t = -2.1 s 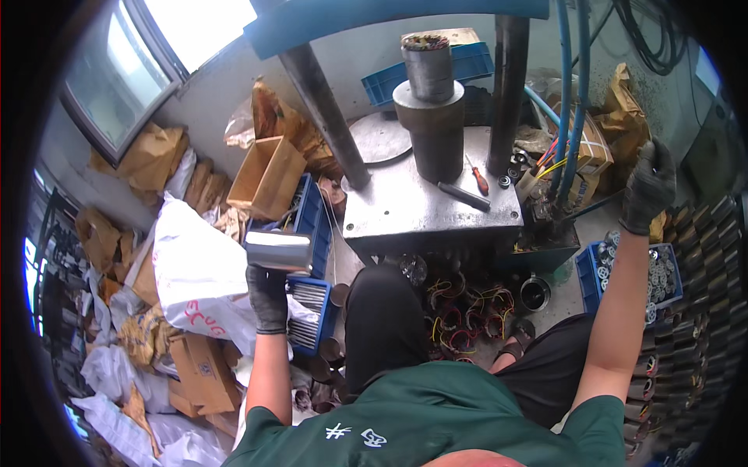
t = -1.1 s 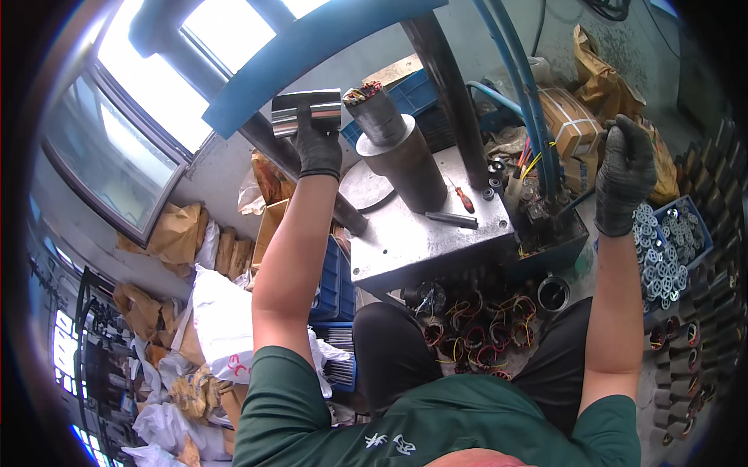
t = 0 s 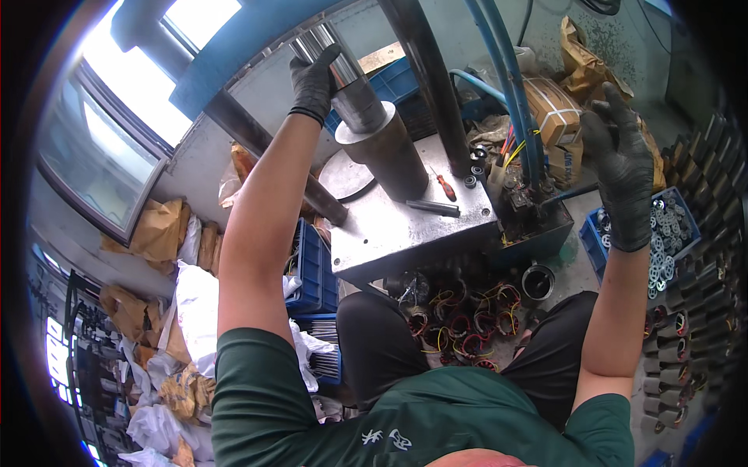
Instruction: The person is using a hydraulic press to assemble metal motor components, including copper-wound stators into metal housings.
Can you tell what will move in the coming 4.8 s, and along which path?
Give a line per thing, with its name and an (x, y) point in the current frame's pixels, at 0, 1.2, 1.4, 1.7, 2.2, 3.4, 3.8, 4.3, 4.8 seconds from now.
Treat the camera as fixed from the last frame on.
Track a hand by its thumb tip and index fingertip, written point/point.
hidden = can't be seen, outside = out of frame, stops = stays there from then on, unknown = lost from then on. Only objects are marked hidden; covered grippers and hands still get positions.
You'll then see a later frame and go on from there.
shiny steel motor housing: (326, 56) (339, 60) (345, 61) (344, 64) (344, 62) (344, 70) (350, 71) (355, 74) (355, 82)
press lever with ball knob: (579, 191) (567, 244) (571, 259) stops
left hand: (338, 47)/(318, 50) (369, 89)/(344, 81) (371, 89)/(345, 81) (372, 90)/(343, 79) (373, 89)/(344, 81) (357, 83)/(345, 75) (370, 86)/(344, 81) (371, 88)/(352, 88) (364, 88)/(352, 86)
right hand: (582, 117)/(599, 92) (593, 304)/(601, 297) (582, 320)/(593, 319) (585, 318)/(595, 319) (586, 314)/(596, 316) (582, 321)/(588, 313) (585, 312)/(593, 311) stops

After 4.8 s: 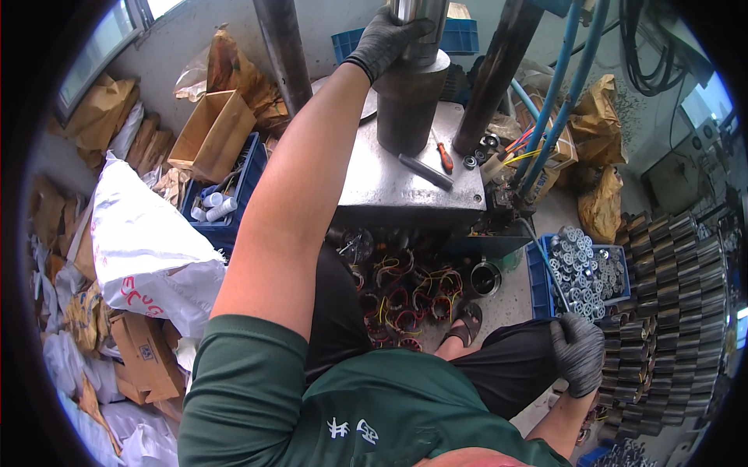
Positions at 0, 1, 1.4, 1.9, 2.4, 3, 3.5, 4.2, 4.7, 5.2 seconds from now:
shiny steel motor housing: (420, 14) (422, 22) (423, 24) (423, 24) (421, 25) (422, 25) (424, 26) (425, 32) (350, 131) (368, 135)
dull grey metal pressing sleeve: (420, 49) (422, 51) (422, 52) (422, 52) (422, 53) (423, 52) (423, 54) (423, 58) (390, 153) (404, 157)
press lever with ball knob: (550, 271) (554, 270) (556, 272) (557, 270) (555, 270) (557, 269) (557, 260) (580, 196) (575, 222) (586, 274)
left hand: (427, 24)/(410, 17) (431, 26)/(409, 19) (433, 28)/(416, 25) (432, 30)/(418, 25) (433, 29)/(413, 23) (433, 31)/(416, 26) (431, 29)/(414, 27) (439, 32)/(405, 9) (367, 129)/(357, 122) (381, 135)/(376, 132)
right hand: (555, 325)/(561, 328) (561, 327)/(557, 313) (562, 327)/(561, 313) (563, 329)/(559, 314) (569, 321)/(564, 307) (567, 324)/(562, 311) (582, 305)/(577, 290) (613, 113)/(625, 112) (624, 185)/(630, 174) (444, 205)/(448, 160)

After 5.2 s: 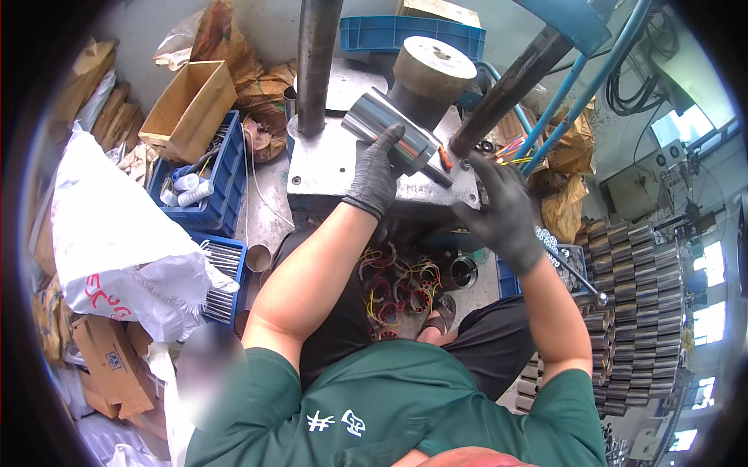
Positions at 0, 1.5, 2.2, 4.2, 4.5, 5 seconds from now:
shiny steel motor housing: (383, 126) (417, 122) (511, 288) hidden hidden hidden
dull grey metal pressing sleeve: (420, 153) (456, 43) stops
copper-wound stator with lead wires: hidden (418, 113) (513, 287) hidden hidden hidden
left hand: (401, 128)/(388, 123) (439, 143)/(420, 113) (396, 173)/(391, 158) (393, 161)/(383, 152) stops
right hand: (463, 204)/(474, 164) (454, 89)/(466, 78) (511, 295)/(508, 292) (484, 279)/(482, 276) (447, 266)/(447, 260) (429, 238)/(427, 223)

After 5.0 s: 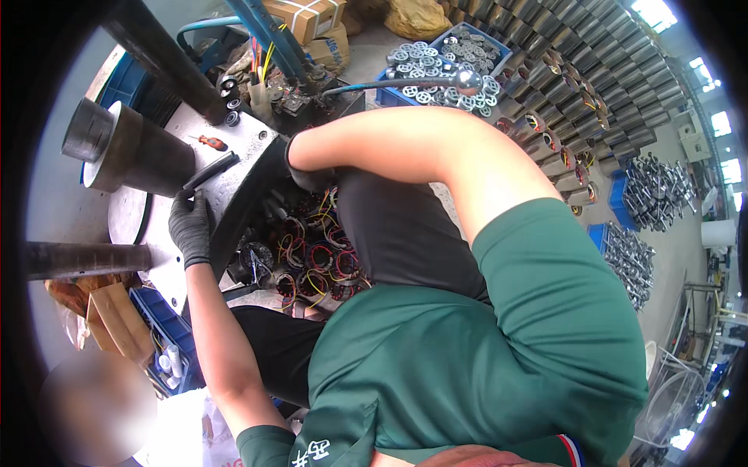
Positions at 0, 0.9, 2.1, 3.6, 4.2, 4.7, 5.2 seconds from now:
copper-wound stator with lead wires: hidden hidden hidden (170, 215) (174, 183) (257, 148) (249, 163)
left hand: (200, 191)/(193, 193) (218, 184)/(209, 180) (200, 194)/(195, 193) (180, 217)/(167, 203) (197, 205)/(177, 192) (234, 180)/(217, 166) (246, 177)/(238, 159)
right hand: (290, 192)/(280, 181) (316, 252)/(296, 245) (314, 255)/(305, 246) (256, 197)/(256, 186) (240, 151)/(241, 149) (257, 108)/(241, 133) (244, 139)/(239, 137)

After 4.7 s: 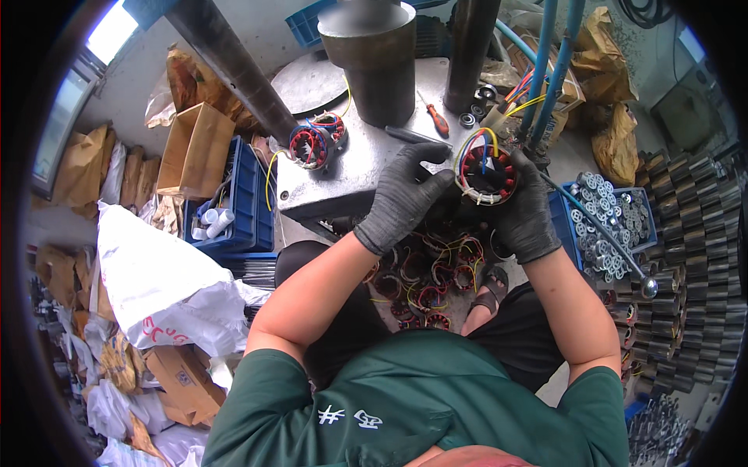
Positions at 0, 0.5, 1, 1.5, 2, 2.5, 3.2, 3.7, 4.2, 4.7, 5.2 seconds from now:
press lever with ball knob: (598, 225) (598, 225) (598, 225) (598, 225) (598, 225) (598, 225) (598, 225) (598, 225) (598, 225) (598, 225) (601, 188)
copper-wound stator with lead wires: (486, 174) (473, 179) (472, 183) (462, 185) (479, 191) (466, 35) outside outside hidden hidden hidden
left hand: (448, 175)/(443, 150) (460, 185)/(471, 168) (471, 184)/(463, 161) (457, 187)/(448, 157) (459, 228)/(480, 186) (435, 49)/(425, 22) outside outside (285, 184)/(280, 167) (328, 290)/(315, 286) (313, 290)/(305, 290)
right hand: (516, 149)/(483, 148) (494, 163)/(479, 150) (476, 194)/(480, 148) (449, 202)/(462, 156) (503, 149)/(471, 150) (531, 118)/(488, 123) (479, 170)/(457, 162) (476, 179)/(457, 172) (562, 220)/(544, 185) (670, 260)/(675, 239) (675, 187)/(684, 181)

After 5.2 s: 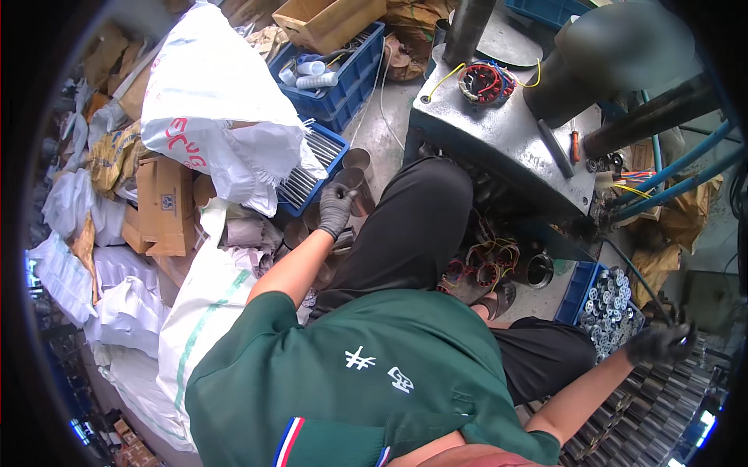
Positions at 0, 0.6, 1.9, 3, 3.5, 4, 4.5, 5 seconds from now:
press lever with ball knob: (645, 286) (654, 267) (652, 271) (645, 289) (622, 292) (605, 303) stops
shiny steel motor housing: (319, 216) (400, 59) hidden (650, 20) (641, 13) (644, 13) (646, 15) (647, 19)
left hand: (355, 195)/(346, 191) (355, 48)/(404, 44) unknown
right hand: (686, 326)/(693, 327) (702, 287)/(710, 287) (699, 284)/(711, 286) (680, 293)/(686, 285) (612, 344)/(619, 327) (578, 356)/(581, 361) (583, 360)/(587, 356) (586, 358)/(590, 350)

